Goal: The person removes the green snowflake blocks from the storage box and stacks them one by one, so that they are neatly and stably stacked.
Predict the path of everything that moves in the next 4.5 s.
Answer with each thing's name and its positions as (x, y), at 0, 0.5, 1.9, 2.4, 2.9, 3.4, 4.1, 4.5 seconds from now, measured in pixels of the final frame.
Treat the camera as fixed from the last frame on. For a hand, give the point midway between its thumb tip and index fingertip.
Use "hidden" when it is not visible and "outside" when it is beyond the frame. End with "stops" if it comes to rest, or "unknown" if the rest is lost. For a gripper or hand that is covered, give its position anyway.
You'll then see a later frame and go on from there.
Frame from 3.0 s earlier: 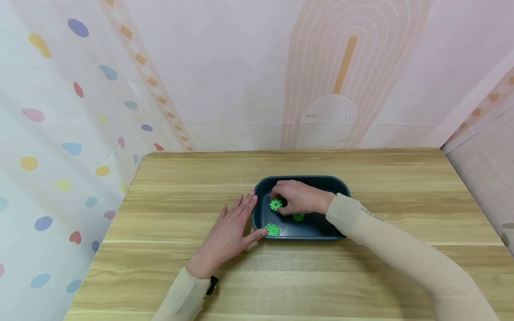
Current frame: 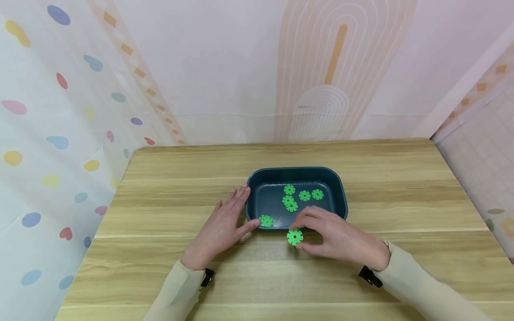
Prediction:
green snowflake block: (295, 237) (297, 252) (292, 260) stops
right hand: (281, 238) (283, 252) (278, 261) (279, 263) (280, 264) (289, 241) (283, 200) unknown

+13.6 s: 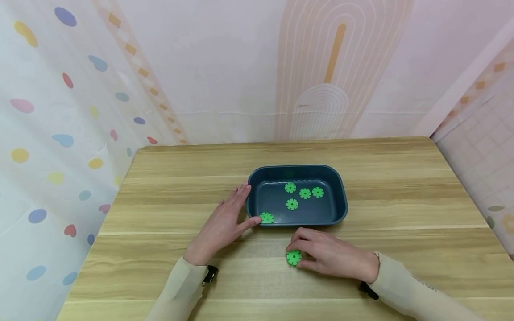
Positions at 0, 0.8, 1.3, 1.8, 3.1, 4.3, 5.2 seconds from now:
right hand: (281, 259) (280, 260) (280, 260) (280, 259) (280, 259) (283, 203) (278, 202)

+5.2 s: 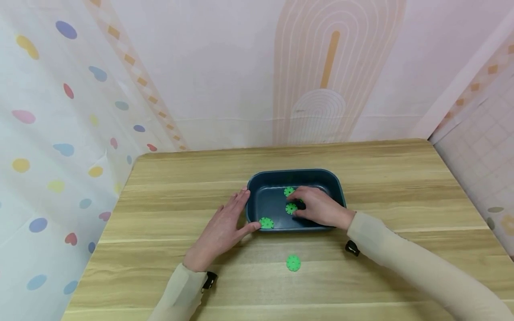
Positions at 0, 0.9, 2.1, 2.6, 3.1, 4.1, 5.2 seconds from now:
green snowflake block: (291, 209) (292, 210) (295, 206) (298, 210) (299, 218) (297, 249) (294, 261)
right hand: (277, 207) (277, 211) (280, 209) (284, 213) (284, 221) (282, 250) (279, 262)

